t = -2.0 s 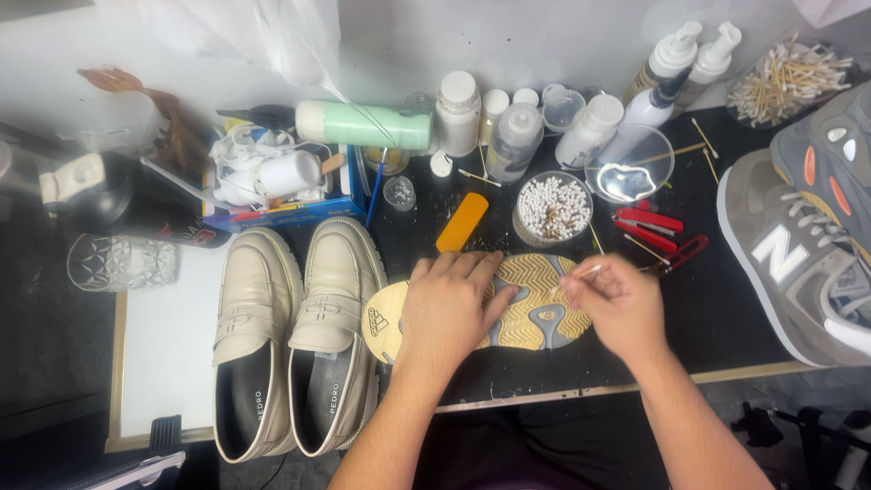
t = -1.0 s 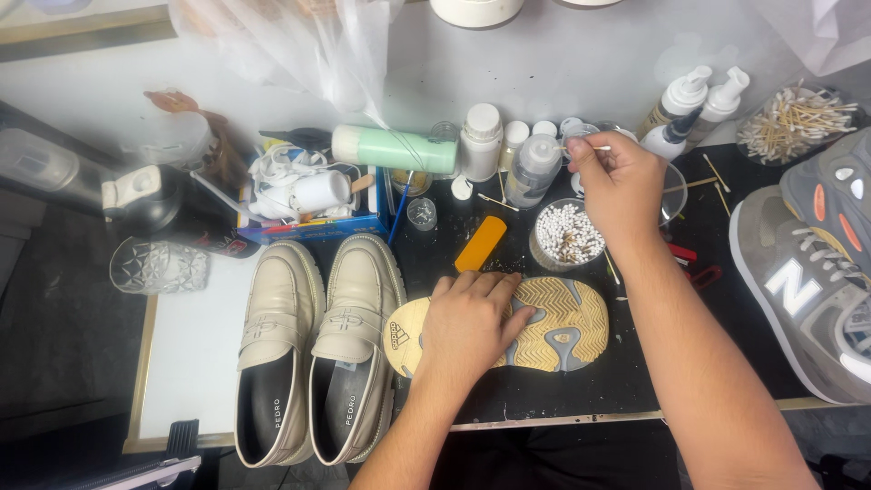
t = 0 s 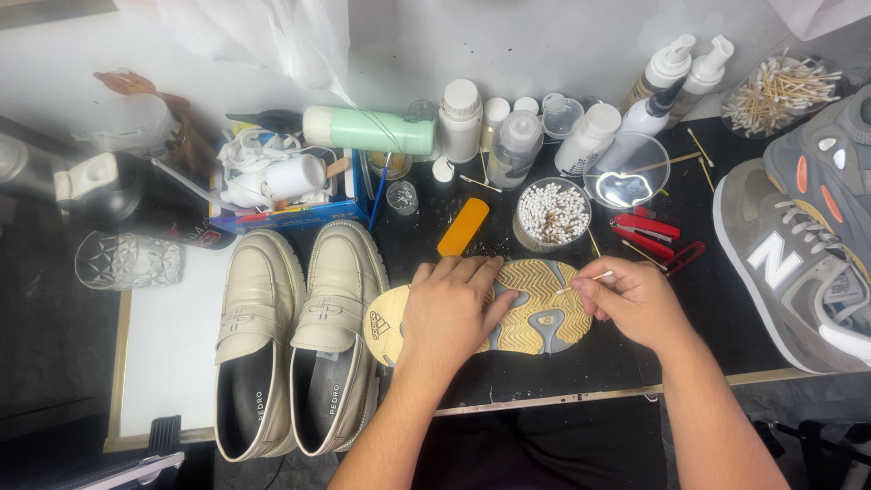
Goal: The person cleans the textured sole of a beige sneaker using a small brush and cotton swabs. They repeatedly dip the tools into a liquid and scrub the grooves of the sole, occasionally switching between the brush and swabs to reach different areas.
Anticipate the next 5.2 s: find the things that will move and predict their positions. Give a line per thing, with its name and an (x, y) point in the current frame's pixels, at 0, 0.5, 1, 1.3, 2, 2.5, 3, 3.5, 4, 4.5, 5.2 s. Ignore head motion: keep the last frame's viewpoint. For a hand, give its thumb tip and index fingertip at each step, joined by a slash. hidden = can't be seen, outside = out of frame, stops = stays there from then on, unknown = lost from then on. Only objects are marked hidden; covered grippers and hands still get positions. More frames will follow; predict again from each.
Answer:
beige and grey sneaker sole: (482, 310) (482, 311) (482, 311) (484, 308) (478, 310) (480, 308) (483, 309) (482, 309) (484, 311) (485, 317) (484, 334)
wooden cotton swab: (585, 282) (577, 284) (575, 284) (568, 291) (559, 119) (593, 237) (581, 283) (575, 285) (572, 285) (570, 313) hidden
right hand: (580, 287)/(576, 290) (569, 290)/(564, 293) (566, 288)/(562, 291) (559, 294)/(560, 302) (541, 111)/(546, 122) (581, 243)/(574, 245) (574, 285)/(569, 286) (566, 290)/(561, 290) (562, 290)/(559, 293) (566, 320)/(570, 310) (553, 320)/(561, 323)

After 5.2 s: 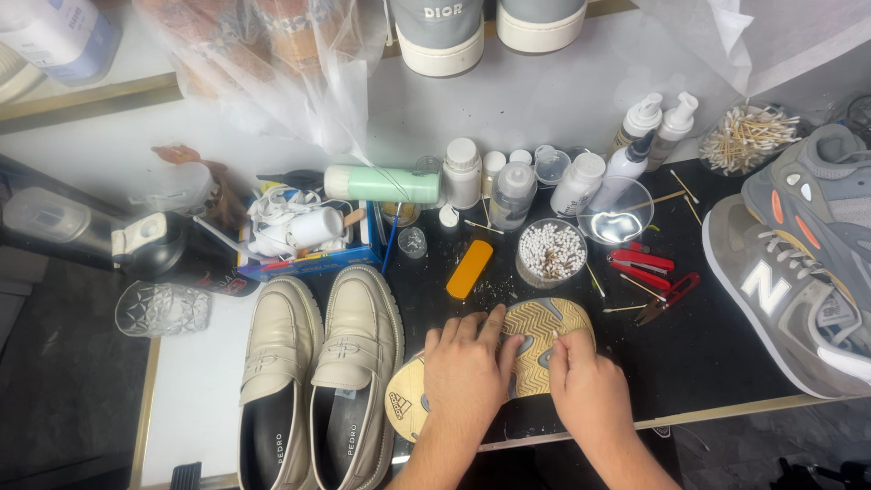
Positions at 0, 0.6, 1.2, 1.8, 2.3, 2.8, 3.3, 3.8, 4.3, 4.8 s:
wooden cotton swab: hidden hidden (567, 341) hidden hidden hidden hidden hidden hidden (555, 193)
left hand: (518, 339)/(497, 307) (518, 339)/(498, 307) (517, 324)/(515, 312) (533, 409)/(508, 290) (536, 404)/(517, 293) stops
right hand: (556, 351)/(563, 354) (555, 355)/(564, 361) (567, 345)/(567, 335) (563, 343)/(565, 331) (564, 342)/(564, 332) (561, 342)/(563, 335) (561, 342)/(563, 333) (560, 349)/(561, 341) (533, 177)/(539, 173) (550, 204)/(555, 198)

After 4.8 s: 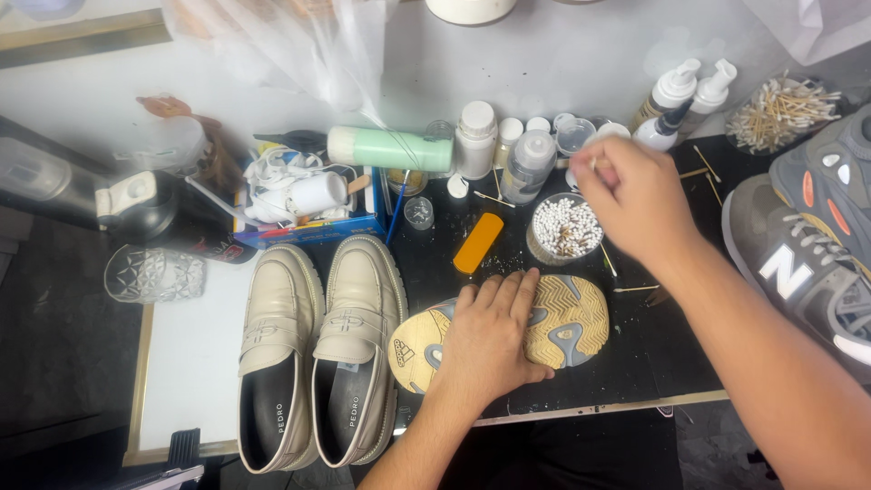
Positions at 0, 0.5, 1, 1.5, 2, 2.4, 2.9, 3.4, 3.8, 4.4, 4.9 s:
wooden cotton swab: (582, 162) (586, 313) (570, 319) (573, 316) (576, 312) (578, 309) (594, 306) (620, 291) (640, 280) stops
dark red thread snips: (656, 295) (656, 295) (656, 295) (656, 295) (656, 295) (656, 295) (656, 295) (656, 295) (692, 298) (692, 296) (624, 323)
right hand: (576, 174)/(582, 167) (582, 320)/(584, 312) (571, 324)/(575, 315) (570, 327)/(571, 317) (569, 326)/(573, 320) (572, 324)/(577, 316) (589, 310)/(587, 303) (677, 296)/(713, 253) (681, 309)/(689, 294) (656, 300)/(665, 290) (585, 327)/(585, 317)

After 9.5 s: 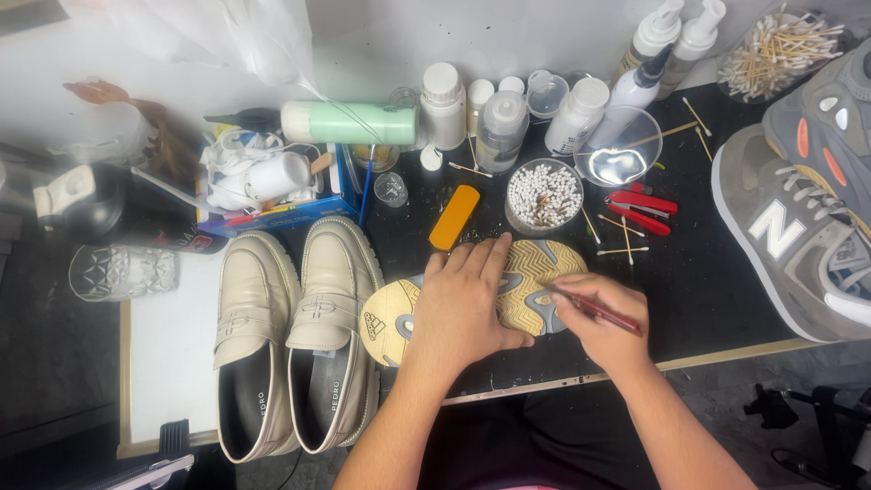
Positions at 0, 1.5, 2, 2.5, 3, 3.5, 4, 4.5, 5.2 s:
dark red thread snips: (593, 308) (597, 292) (596, 308) (595, 310) (592, 307) (600, 301) (595, 309) (596, 290) (594, 280)

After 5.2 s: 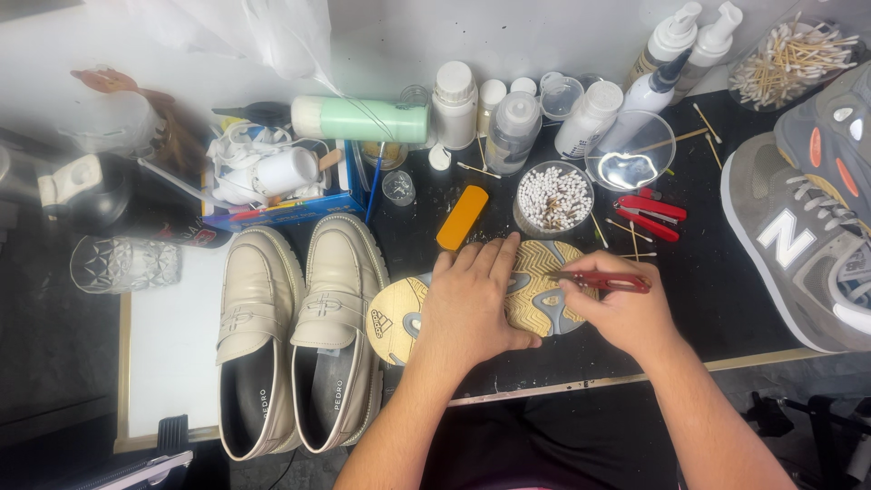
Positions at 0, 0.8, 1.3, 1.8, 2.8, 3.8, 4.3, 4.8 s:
dark red thread snips: (600, 280) (600, 286) (600, 299) (597, 315) (638, 296) (606, 303) (608, 307) (612, 294)
left hand: (532, 351)/(510, 231) (532, 350)/(510, 232) (532, 351)/(511, 233) (534, 349)/(511, 232) (538, 363)/(554, 264) (527, 285)/(522, 273) (506, 270)/(507, 271) (516, 276)/(508, 282)
right hand: (562, 286)/(564, 274) (562, 290)/(564, 276) (560, 294)/(567, 288) (558, 296)/(578, 302) (601, 287)/(613, 292) (564, 294)/(576, 291) (565, 298)/(577, 294) (570, 288)/(583, 283)

